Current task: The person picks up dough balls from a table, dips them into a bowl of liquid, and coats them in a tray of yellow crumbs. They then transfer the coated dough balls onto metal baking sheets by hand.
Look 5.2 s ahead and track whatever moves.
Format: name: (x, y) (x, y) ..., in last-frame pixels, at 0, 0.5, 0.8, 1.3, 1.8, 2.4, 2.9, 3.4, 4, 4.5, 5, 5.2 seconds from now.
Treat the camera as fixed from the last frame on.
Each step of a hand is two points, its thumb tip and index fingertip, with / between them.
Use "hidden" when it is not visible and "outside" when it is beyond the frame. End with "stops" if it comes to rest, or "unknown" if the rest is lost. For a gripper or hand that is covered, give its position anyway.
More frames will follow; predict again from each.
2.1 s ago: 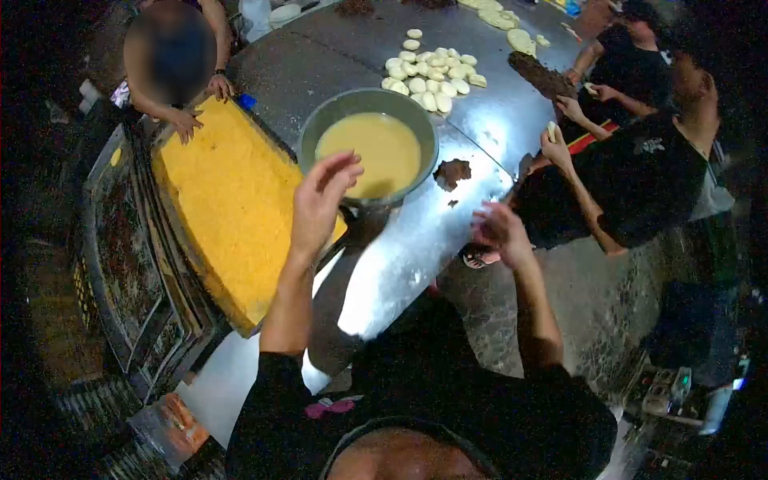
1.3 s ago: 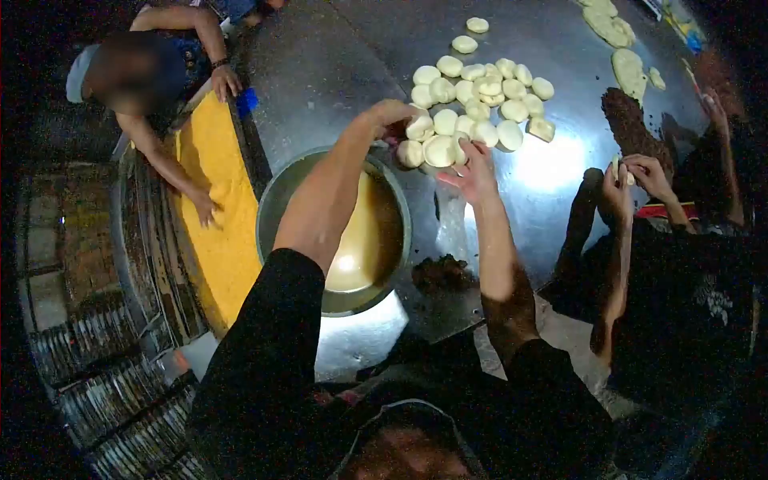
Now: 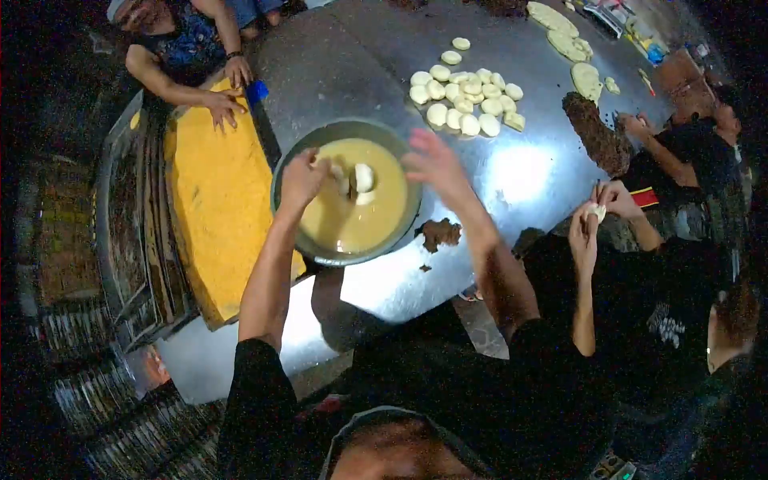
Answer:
bunch of white dough balls: (450, 112) (444, 109) (450, 106) (430, 116) (351, 177) hidden hidden hidden hidden hidden hidden hidden
bunch of white dough balls: (479, 91) (479, 91) (479, 91) (479, 91) (479, 91) (479, 91) (479, 92) (475, 99) (336, 186) hidden hidden hidden
white dough ball: hidden hidden hidden hidden hidden hidden hidden hidden (451, 127) (455, 125) (498, 68) hidden
left hand: (330, 161)/(319, 155) (426, 73)/(415, 72) (452, 82)/(446, 86) (432, 101)/(421, 92) (340, 164)/(333, 154) (438, 69)/(431, 71) (466, 71)/(452, 67) (481, 66)/(466, 62) (327, 170)/(319, 160) (397, 71)/(393, 66) (458, 44)/(442, 34) (472, 48)/(458, 31)
right hand: (408, 155)/(415, 132) (488, 114)/(479, 115) (475, 105)/(473, 103) (462, 123)/(466, 103) (361, 186)/(367, 156) (522, 88)/(524, 90) (489, 75)/(490, 75) (490, 86)/(480, 81) (348, 173)/(354, 148) (450, 134)/(451, 119) (501, 61)/(497, 58) (488, 69)/(484, 68)

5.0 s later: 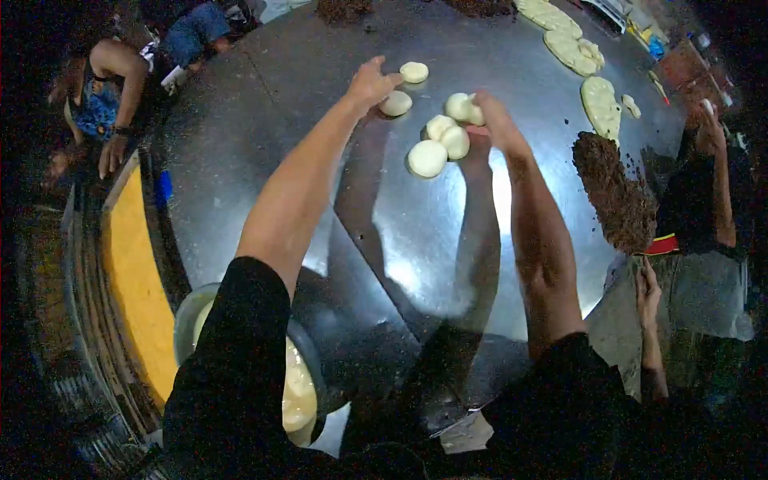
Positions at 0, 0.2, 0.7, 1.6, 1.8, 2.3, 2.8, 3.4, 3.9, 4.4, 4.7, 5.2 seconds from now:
bunch of white dough balls: (437, 137) (438, 140) (412, 147) hidden hidden hidden hidden hidden hidden hidden hidden hidden
bunch of wet dough balls: hidden hidden hidden hidden hidden hidden (288, 290) (288, 316) (262, 333) (132, 270) stops
left hand: (402, 77)/(381, 61) (430, 78)/(408, 51) (398, 116)/(393, 113) (243, 379)/(218, 348) (260, 371)/(242, 336) (217, 368)/(199, 343) (218, 328)/(240, 320) (203, 356)/(214, 348) (159, 399)/(164, 379) (97, 332)/(101, 319) (194, 366)/(190, 340) (240, 340)/(257, 338)
right hand: (477, 100)/(471, 91) (453, 122)/(448, 115) (438, 133)/(424, 119) (262, 387)/(234, 347) (287, 352)/(265, 319) (228, 357)/(220, 320) (217, 358)/(229, 349) (206, 393)/(214, 370) (173, 410)/(177, 381) (87, 324)/(91, 300) (187, 354)/(190, 324) (234, 363)/(245, 355)

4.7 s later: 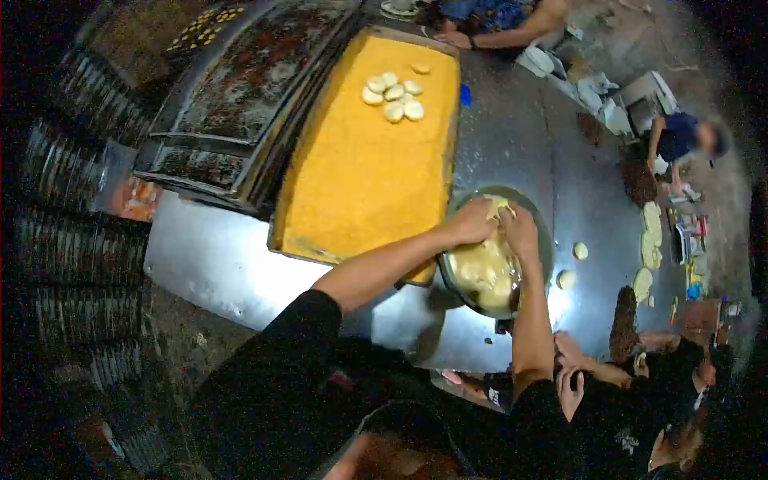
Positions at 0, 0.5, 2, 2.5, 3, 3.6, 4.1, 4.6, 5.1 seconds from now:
bunch of wet dough balls: hidden (480, 249) (416, 117) (389, 114) (389, 114) (389, 114) (389, 114) hidden hidden
bunch of wet dough balls: hidden hidden hidden hidden (465, 258) (487, 229) (483, 224) (379, 141) (379, 141)
left hand: (497, 218)/(491, 202) (492, 231)/(482, 239) (403, 99)/(405, 100) (491, 229)/(484, 226) (487, 251)/(469, 255) (496, 216)/(495, 216) (488, 199)/(493, 202) (457, 187)/(455, 173) (479, 245)/(466, 243)
right hand: (505, 209)/(513, 199) (510, 240)/(493, 241) (450, 104)/(438, 111) (502, 228)/(503, 223) (497, 250)/(481, 255) (518, 229)/(500, 230) (506, 209)/(489, 206) (479, 180)/(482, 169) (493, 244)/(486, 251)

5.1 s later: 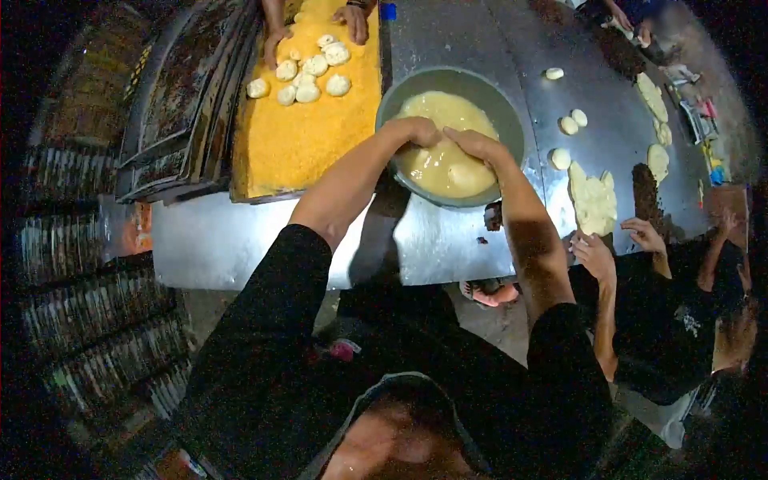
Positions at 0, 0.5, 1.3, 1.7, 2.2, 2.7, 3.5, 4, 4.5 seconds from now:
bunch of wet dough balls: hidden (440, 161) (319, 77) (319, 77) hidden hidden hidden hidden hidden
bunch of crumb-coated dough balls: hidden hidden hidden hidden (308, 78) (303, 81) (284, 94) stops
left hand: (439, 140)/(426, 143) (453, 152)/(446, 165) (276, 85)/(265, 88) (298, 104)/(296, 101) (283, 80)/(273, 80) (279, 51)/(281, 56) (271, 126)/(266, 125) (277, 156)/(283, 160) (253, 94)/(253, 94)
right hand: (443, 130)/(446, 142) (445, 134)/(432, 152) (338, 69)/(346, 62) (326, 93)/(326, 96) (328, 60)/(338, 63) (319, 36)/(325, 41) (343, 115)/(366, 108) (311, 160)/(320, 150) (345, 59)/(354, 59)

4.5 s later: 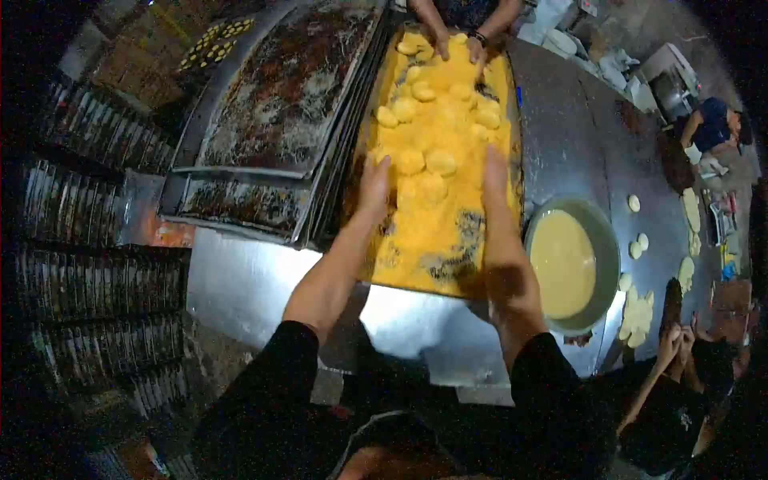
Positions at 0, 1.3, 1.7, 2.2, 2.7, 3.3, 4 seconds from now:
bunch of crumb-coated dough balls: (426, 166) (441, 184) (435, 183) (429, 192) (440, 159) (439, 199) (437, 223)
left hand: (391, 155)/(379, 149) (421, 152)/(419, 149) (414, 163)/(418, 160) (402, 181)/(394, 171) (424, 121)/(438, 128) (412, 174)/(416, 174) (377, 217)/(373, 225)
right hand: (484, 145)/(485, 143) (473, 152)/(475, 143) (461, 154)/(461, 154) (470, 168)/(470, 167) (458, 128)/(444, 134) (480, 186)/(480, 185) (480, 232)/(480, 231)

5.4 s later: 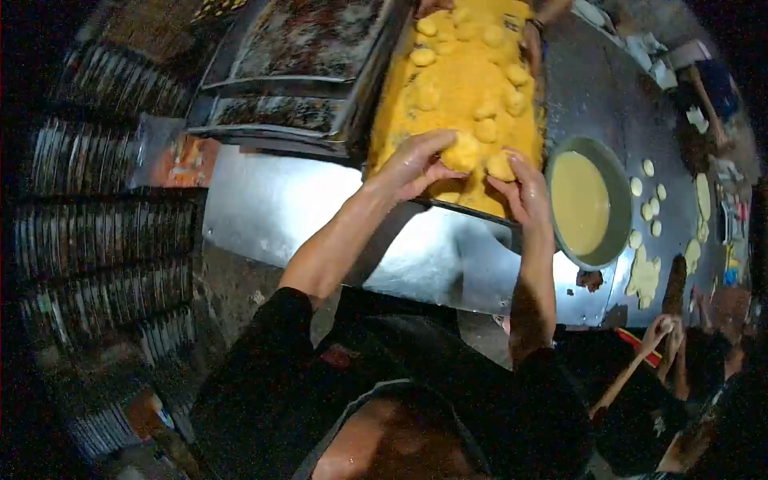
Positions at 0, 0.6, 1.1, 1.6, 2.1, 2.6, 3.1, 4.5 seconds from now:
crumb-coated dough ball: (460, 152) (256, 40) (271, 59) (253, 58) stops
crumb-coated dough ball: (502, 167) (320, 36) (312, 60) (294, 54) stops
crumb-coated dough ball: hidden hidden hidden hidden hidden (464, 155) (373, 84) (330, 54)
crumb-coated dough ball: hidden hidden hidden hidden (462, 163) (509, 172) (485, 143) (351, 13)
left hand: (452, 133)/(465, 134) (249, 50)/(249, 40) (255, 75)/(257, 63) (245, 61)/(248, 45) (441, 143)/(446, 132) (463, 157)/(461, 139) (362, 86)/(364, 61) (438, 113)/(444, 96)
right hand: (515, 158)/(505, 149) (288, 43)/(287, 31) (289, 66)/(277, 50) (282, 55)/(269, 35) (449, 171)/(473, 159) (524, 165)/(506, 150) (493, 133)/(487, 126) (442, 190)/(454, 181)

